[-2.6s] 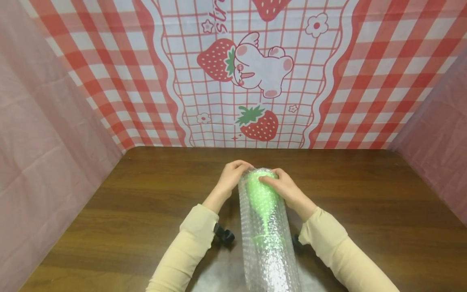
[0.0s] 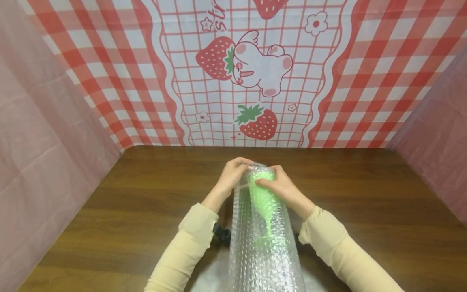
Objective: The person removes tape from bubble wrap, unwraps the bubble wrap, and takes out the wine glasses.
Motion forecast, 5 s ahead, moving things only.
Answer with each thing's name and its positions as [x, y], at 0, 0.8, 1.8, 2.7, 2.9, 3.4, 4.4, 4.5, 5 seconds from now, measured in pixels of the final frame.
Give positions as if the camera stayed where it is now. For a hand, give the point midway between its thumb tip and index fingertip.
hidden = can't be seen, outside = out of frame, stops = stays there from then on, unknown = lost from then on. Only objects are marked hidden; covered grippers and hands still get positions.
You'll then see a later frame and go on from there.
green plastic wine glass: [266, 202] [266, 202] [268, 203] [271, 203] [271, 204] [272, 204] stops
left hand: [256, 164] [249, 164] [243, 165] [238, 165] [238, 165] [235, 166] [231, 167] stops
right hand: [267, 175] [269, 175] [272, 176] [277, 177] [277, 177] [279, 177] [285, 176] [286, 176] [289, 173]

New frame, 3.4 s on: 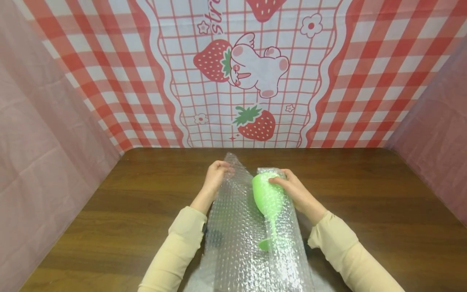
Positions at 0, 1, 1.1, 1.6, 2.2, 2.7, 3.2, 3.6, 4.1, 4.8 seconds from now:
right hand: [277, 177] [283, 176] [284, 176] [286, 173] [284, 173] [289, 174] [290, 173] [292, 171] [296, 170] [303, 170]

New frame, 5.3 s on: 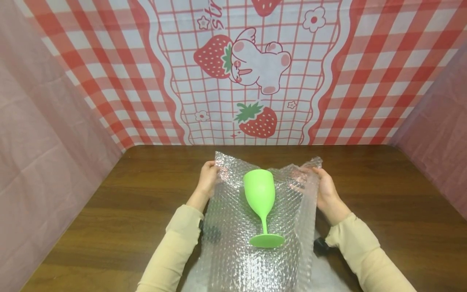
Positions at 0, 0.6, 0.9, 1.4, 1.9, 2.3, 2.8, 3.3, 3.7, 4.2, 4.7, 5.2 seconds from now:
clear bubble wrap sheet: [262, 226] [263, 225] [263, 225] [265, 224] [269, 224] stops
left hand: [224, 165] [222, 165] [221, 165] [219, 165] [219, 165] [219, 164] [219, 166] [219, 167] [221, 169] [225, 177] stops
right hand: [309, 168] [311, 169] [312, 169] [316, 171] [313, 173] [312, 172] [315, 173] [318, 175] [319, 176] [321, 182] [323, 186] [321, 188]

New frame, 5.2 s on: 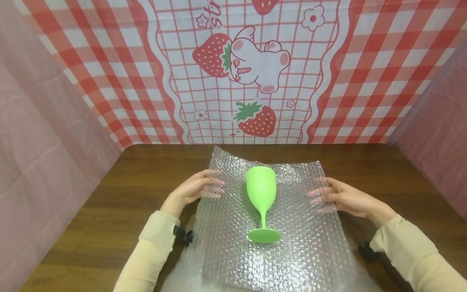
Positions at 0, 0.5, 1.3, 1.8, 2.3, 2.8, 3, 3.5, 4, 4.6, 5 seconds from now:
clear bubble wrap sheet: [271, 222] [271, 214] stops
right hand: [320, 187] [320, 181] [319, 182] [322, 176] [324, 167] [324, 152] [318, 149] [305, 147] [289, 163] [276, 180] [272, 186]

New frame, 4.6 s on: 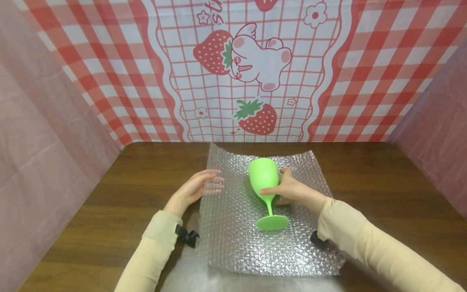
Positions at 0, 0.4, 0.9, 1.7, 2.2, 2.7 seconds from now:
green plastic wine glass: [266, 187] [265, 186] [267, 186] [276, 171] [280, 165] [288, 159]

